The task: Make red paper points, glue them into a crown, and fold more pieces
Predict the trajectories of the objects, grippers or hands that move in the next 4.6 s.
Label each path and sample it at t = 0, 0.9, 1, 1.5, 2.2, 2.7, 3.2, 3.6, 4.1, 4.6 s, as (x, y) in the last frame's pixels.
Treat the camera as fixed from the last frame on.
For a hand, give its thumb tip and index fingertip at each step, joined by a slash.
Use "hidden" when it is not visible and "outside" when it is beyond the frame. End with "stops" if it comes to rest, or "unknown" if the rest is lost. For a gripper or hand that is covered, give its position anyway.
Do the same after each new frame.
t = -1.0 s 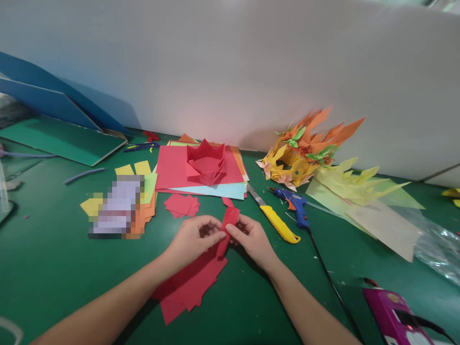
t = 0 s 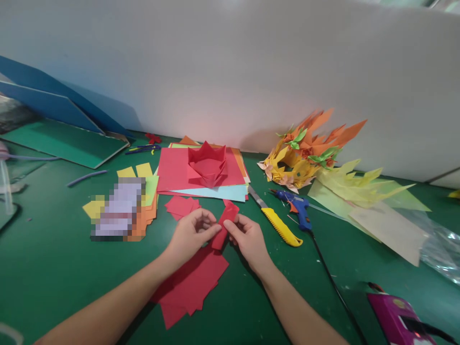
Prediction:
left hand: (221, 226)/(213, 224) (223, 236)/(224, 238) (223, 236)/(227, 237) (221, 236)/(230, 235) (221, 236)/(228, 232) (220, 231)/(226, 223) (217, 229)/(225, 221) (219, 232)/(226, 221) (225, 238)/(226, 222) (219, 240)/(230, 229)
right hand: (224, 220)/(231, 232) (228, 223)/(231, 230) (228, 223)/(230, 230) (233, 218)/(237, 228) (232, 218)/(234, 227) (225, 225)/(231, 240) (224, 227)/(230, 243) (224, 227)/(230, 241) (221, 227)/(229, 241) (231, 219)/(235, 230)

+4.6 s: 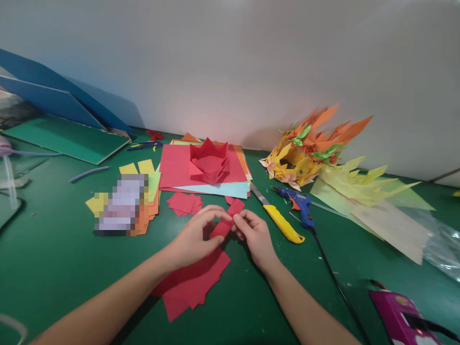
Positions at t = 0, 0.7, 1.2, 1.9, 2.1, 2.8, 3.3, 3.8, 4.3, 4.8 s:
folded red paper strip: (227, 220) (220, 221) (221, 224) (220, 209) (218, 207) (230, 224) (221, 228) (218, 232) (220, 224) (222, 233)
left hand: (220, 235)/(232, 225) (217, 225)/(218, 214) (214, 231)/(215, 236) (202, 216)/(198, 221) (201, 215)/(195, 220) (198, 219)/(198, 220) (216, 226)/(212, 223) (218, 229)/(213, 219) (222, 230)/(215, 223) (224, 233)/(218, 228)
right hand: (233, 214)/(236, 225) (225, 223)/(225, 223) (224, 226)/(223, 228) (238, 213)/(239, 217) (255, 207)/(253, 212) (233, 221)/(227, 225) (230, 223)/(221, 226) (220, 228)/(219, 231) (221, 231)/(218, 235) (225, 231)/(223, 237)

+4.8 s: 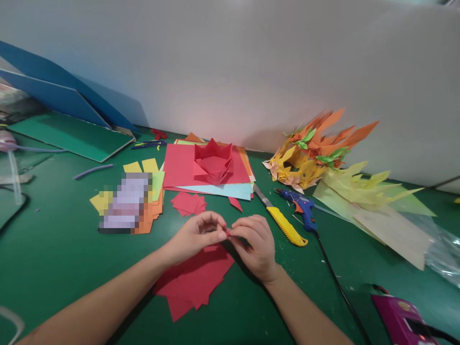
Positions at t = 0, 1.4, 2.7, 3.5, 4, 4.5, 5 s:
left hand: (231, 234)/(223, 228) (228, 228)/(223, 231) (223, 232)/(218, 237) (220, 224)/(218, 234) (219, 223)/(214, 229) (211, 229)/(216, 235) (213, 231)/(215, 237)
right hand: (231, 232)/(229, 237) (230, 233)/(227, 228) (229, 230)/(229, 230) (230, 228)/(229, 233) (226, 233)/(221, 236) (221, 237)/(217, 240) (223, 236)/(218, 240)

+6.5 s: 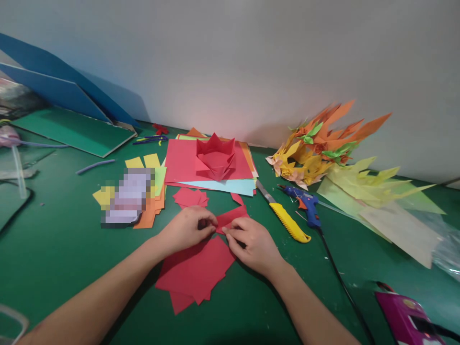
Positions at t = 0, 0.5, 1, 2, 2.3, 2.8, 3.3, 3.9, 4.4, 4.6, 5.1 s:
folded red paper strip: (230, 219) (231, 219) (230, 222) (228, 222) (226, 224) (233, 231) (233, 237) (234, 238) (232, 241) stops
left hand: (211, 227)/(216, 229) (215, 227)/(215, 232) (209, 233)/(215, 238) (209, 233)/(217, 235) (209, 233)/(217, 235) (216, 224)/(221, 225) (213, 226)/(220, 231) (211, 228)/(222, 234) stops
right hand: (228, 233)/(221, 238) (228, 233)/(222, 240) (229, 233)/(224, 242) (229, 236)/(227, 246) (229, 230)/(222, 229) (237, 221)/(224, 212) (234, 222)/(226, 212) (231, 220)/(224, 211) (231, 220)/(223, 222) (231, 222)/(221, 225) (231, 223)/(221, 226)

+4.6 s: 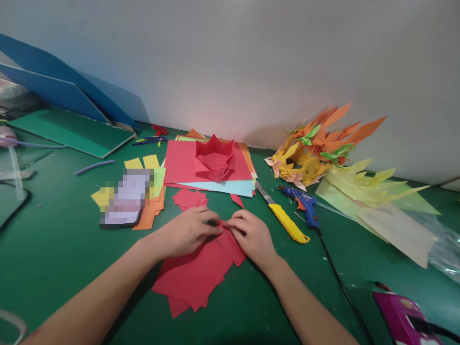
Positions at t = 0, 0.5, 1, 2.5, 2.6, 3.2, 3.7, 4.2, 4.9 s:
right hand: (230, 223)/(221, 226) (230, 224)/(221, 227) (231, 225)/(221, 228) (231, 224)/(230, 226) (232, 225)/(230, 226) (233, 222)/(229, 225) (231, 227)/(227, 231) stops

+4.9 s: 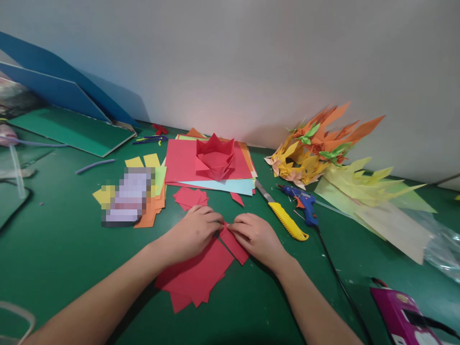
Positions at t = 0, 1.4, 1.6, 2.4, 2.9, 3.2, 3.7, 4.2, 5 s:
folded red paper strip: (235, 243) (236, 243) (236, 242) (230, 230) (230, 224) stops
right hand: (231, 228)/(225, 231) (237, 226)/(249, 243) (239, 224)/(247, 241) (230, 230)/(224, 227) stops

